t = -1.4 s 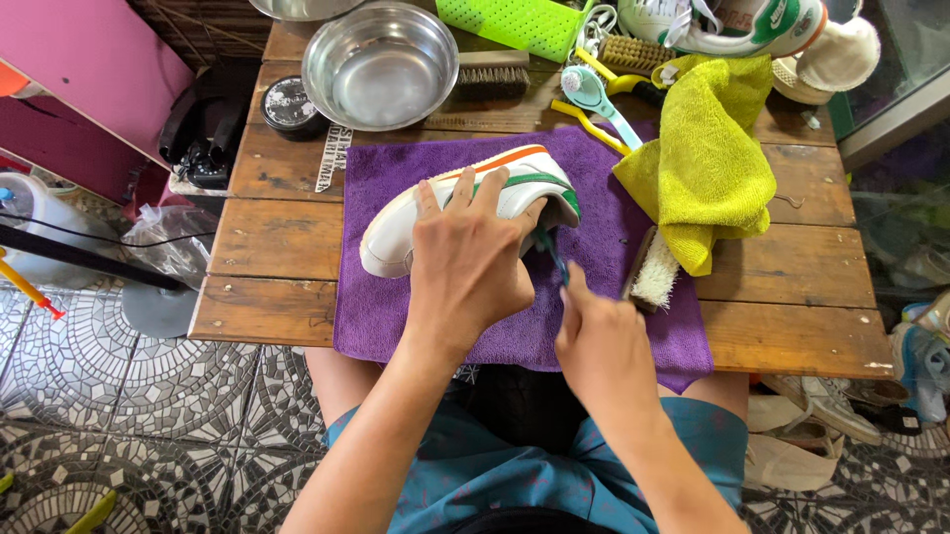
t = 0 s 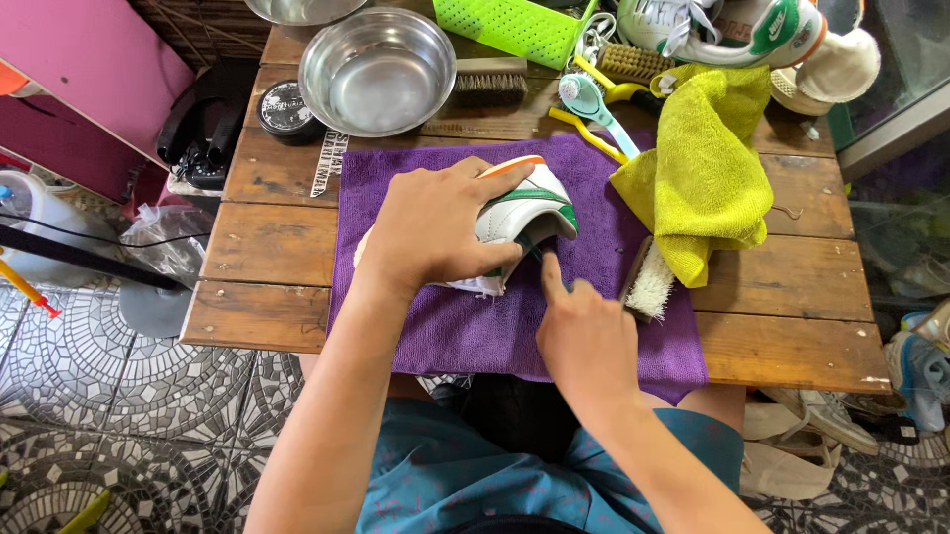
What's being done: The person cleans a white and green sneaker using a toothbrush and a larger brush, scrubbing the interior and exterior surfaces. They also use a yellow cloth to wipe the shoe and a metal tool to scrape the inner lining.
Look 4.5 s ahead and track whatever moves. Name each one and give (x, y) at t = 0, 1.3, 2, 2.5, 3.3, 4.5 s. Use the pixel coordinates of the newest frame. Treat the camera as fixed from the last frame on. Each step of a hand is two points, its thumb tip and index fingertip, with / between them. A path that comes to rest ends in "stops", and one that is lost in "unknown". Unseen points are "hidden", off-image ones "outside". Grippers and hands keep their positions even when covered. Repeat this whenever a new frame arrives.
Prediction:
white and green unlaced sneaker: (475, 225) (485, 208) (491, 206) (495, 207) (481, 220) (489, 156)
blue toothbrush: (543, 261) (541, 260) (542, 228) (560, 210) (591, 230) (563, 193)
yellow cloth: (704, 169) (704, 169) (704, 169) (704, 169) (718, 157) (735, 141)
left hand: (515, 252)/(529, 172) (522, 214)/(488, 145) (529, 227)/(494, 145) (525, 231)/(499, 146) (509, 200)/(496, 128) (508, 151)/(532, 92)
right hand: (566, 314)/(548, 262) (552, 278)/(541, 272) (555, 241)/(548, 244) (580, 225)/(569, 205) (660, 215)/(659, 177) (567, 239)/(578, 198)

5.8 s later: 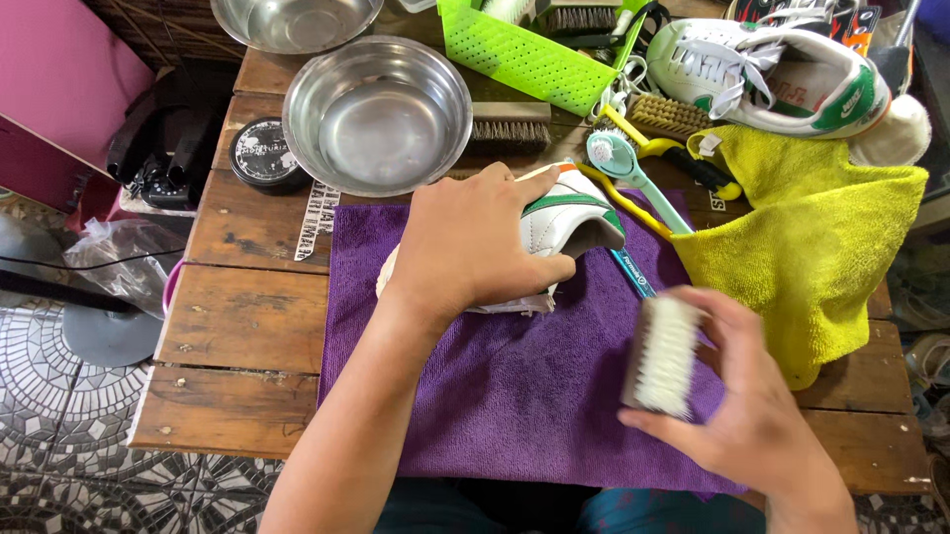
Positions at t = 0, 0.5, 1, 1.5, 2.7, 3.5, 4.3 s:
white and green unlaced sneaker: (512, 243) (519, 240) (517, 238) (510, 238) (522, 242) (526, 240) (538, 289)
wooden brush with white bristles: (662, 356) (594, 342) (640, 348) stops
mint green long-handled brush: (640, 179) (640, 179) (639, 181) (831, 124) (623, 272) (598, 276) (602, 223)
left hand: (570, 264)/(562, 170) (565, 261)/(560, 170) (558, 261)/(558, 164) (550, 257)/(552, 162) (563, 279)/(560, 176) (560, 274)/(556, 174) (587, 242)/(486, 150)
right hand: (625, 421)/(680, 292) (590, 401)/(601, 301) (651, 217)/(685, 210) (840, 123)/(802, 139) (644, 298)/(666, 315) (620, 277)/(627, 294) (632, 252)/(627, 237)

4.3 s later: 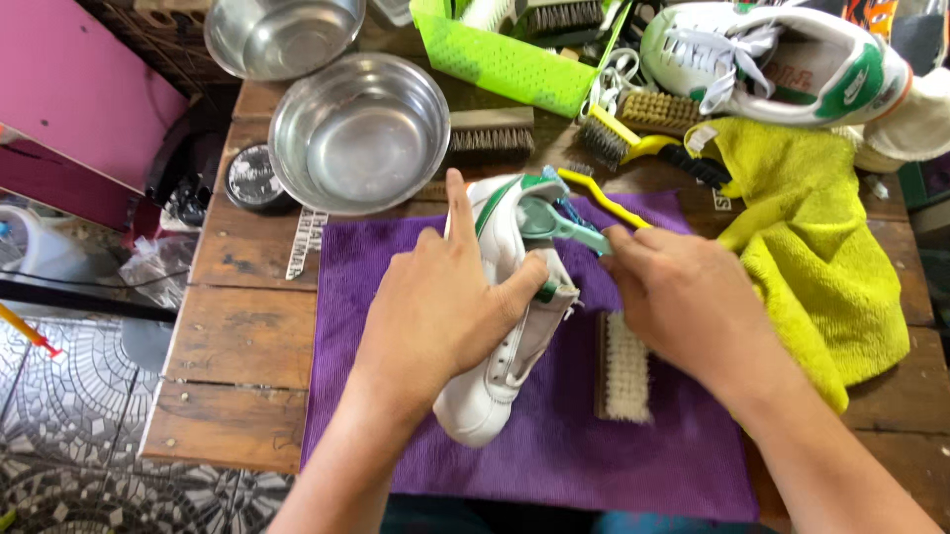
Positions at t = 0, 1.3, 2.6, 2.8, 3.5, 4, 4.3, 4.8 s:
white and green unlaced sneaker: (502, 309) (480, 297) (481, 304) (483, 303) (491, 305) (488, 307) (508, 311) (504, 308)
mint green long-handled brush: (582, 234) (560, 219) (567, 237) (559, 219) (578, 254) (558, 221) (578, 260) (572, 230)
left hand: (546, 261)/(449, 168) (520, 152)/(538, 201) (525, 162)/(538, 199) (534, 165)/(536, 200) (542, 166)/(535, 204) (525, 157)/(547, 193) (569, 170)/(567, 194) (557, 171)/(557, 195)
right hand: (612, 264)/(608, 248) (595, 240)/(598, 251) (600, 242)/(587, 247) (588, 240)/(584, 239) (628, 273)/(640, 296) (607, 248)/(591, 224) (638, 299)/(630, 296) (610, 253)/(613, 263)

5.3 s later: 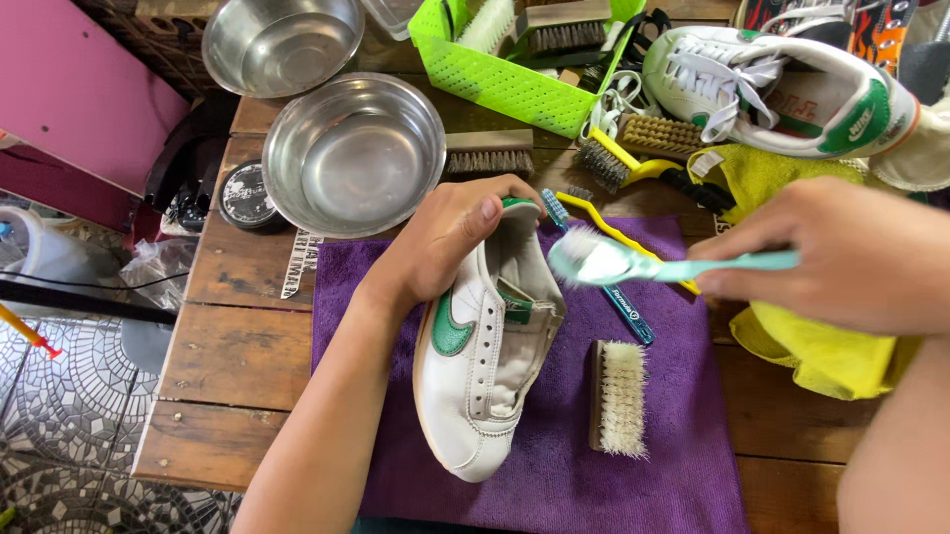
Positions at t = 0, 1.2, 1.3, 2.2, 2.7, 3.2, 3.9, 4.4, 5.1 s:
white and green unlaced sneaker: (485, 338) (483, 353) (484, 352) (484, 349) (471, 382) (445, 411) (457, 382) (452, 381) (464, 385)
yellow cloth: (802, 282) (586, 259) (584, 258) (579, 263) (614, 286) (654, 295) (709, 262) (741, 242) (720, 288)
mint green long-handled brush: (665, 267) (428, 141) (429, 143) (447, 133) (488, 145) (623, 208) (643, 307) (638, 304) (560, 328)
left hand: (500, 200)/(541, 225) (509, 215)/(528, 218) (510, 216)/(518, 229) (514, 211)/(515, 229) (531, 261)/(542, 236) (485, 327)/(558, 302) (510, 228)/(489, 278) (515, 230)/(455, 271) (534, 248)/(474, 286)
right hand: (698, 282)/(686, 263) (459, 132)/(476, 144) (456, 137)/(469, 147) (477, 130)/(476, 131) (518, 134)/(533, 137) (593, 216)/(596, 212) (679, 309)/(682, 321) (672, 319)/(674, 332) (612, 356)/(616, 367)

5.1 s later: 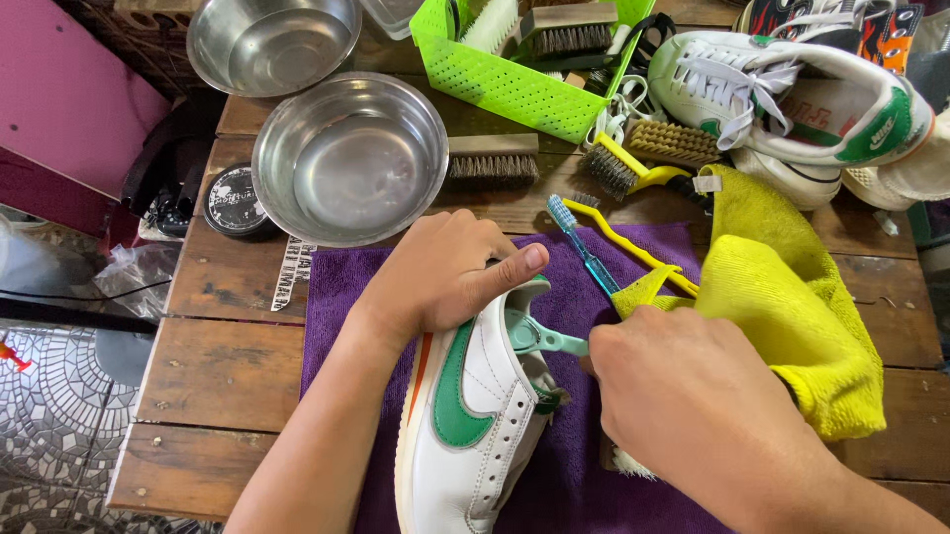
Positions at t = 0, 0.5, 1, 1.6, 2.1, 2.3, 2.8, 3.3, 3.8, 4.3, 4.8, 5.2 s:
white and green unlaced sneaker: (475, 408) (483, 408) (500, 410) (502, 405) (505, 408) (500, 410) (492, 414) (495, 413) (495, 411) (500, 408) stops
yellow cloth: (772, 311) (777, 305) (770, 306) (772, 293) (775, 290) (777, 298) (783, 304) (779, 302) (779, 304) (787, 301) (798, 289) (797, 288)
mint green long-handled brush: (572, 344) (577, 338) (593, 344) (607, 323) (606, 312) (602, 313) (587, 306) (617, 306) (581, 321) (584, 310) (592, 297) (602, 320)
left hand: (550, 261)/(482, 300) (558, 268)/(491, 307) (563, 254)/(480, 296) (567, 258)/(474, 298) (569, 264)/(477, 298) (565, 266)/(475, 296) (562, 278)/(489, 300) (564, 277)/(486, 301) (564, 288)/(489, 298) (561, 299)/(491, 295) (554, 304)/(487, 293) (564, 301)/(483, 291)
right hand: (628, 374)/(631, 385) (619, 353)/(631, 370) (611, 345)/(619, 353) (614, 332)/(622, 336) (608, 321)/(609, 310) (592, 319)/(592, 311) (582, 300)/(595, 298) (599, 308)/(609, 297) (588, 322)/(592, 321) (591, 306)/(612, 332) (615, 299)/(636, 323) (632, 329)/(649, 351)

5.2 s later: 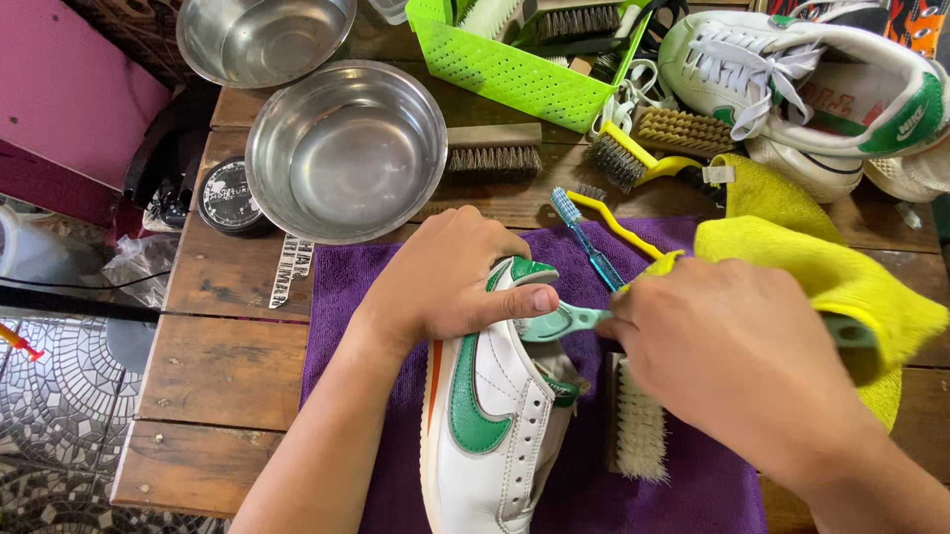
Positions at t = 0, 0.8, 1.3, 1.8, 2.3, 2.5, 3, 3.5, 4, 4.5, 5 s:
white and green unlaced sneaker: (493, 403) (484, 401) (485, 404) (487, 402) (479, 408) (482, 405) (476, 406) (471, 406) (471, 412) (467, 415) (477, 411)
yellow cloth: (809, 289) (785, 295) (781, 290) (789, 289) (776, 293) (794, 295) (793, 289) (738, 306) stops
mint green long-handled brush: (603, 317) (571, 287) (571, 299) (565, 298) (581, 331) (568, 282) (595, 315) (642, 314) (633, 294) (661, 266) (690, 308)
left hand: (561, 301)/(479, 288) (544, 285)/(498, 290) (552, 294)/(483, 289) (550, 293)/(481, 286) (548, 299)/(480, 287) (548, 306)/(488, 290) (525, 296)/(485, 291) (518, 290)/(474, 281) (523, 260)/(468, 273) (525, 259)/(464, 269) (548, 257)/(478, 282)
right hand: (634, 328)/(651, 350) (594, 280)/(619, 327) (612, 311)/(611, 336) (579, 305)/(596, 320) (572, 335)/(582, 337) (571, 291)/(569, 279) (627, 320)/(613, 301) (679, 351)/(674, 307) (664, 305)/(721, 276) (729, 212)/(764, 201) (574, 314)/(579, 309)

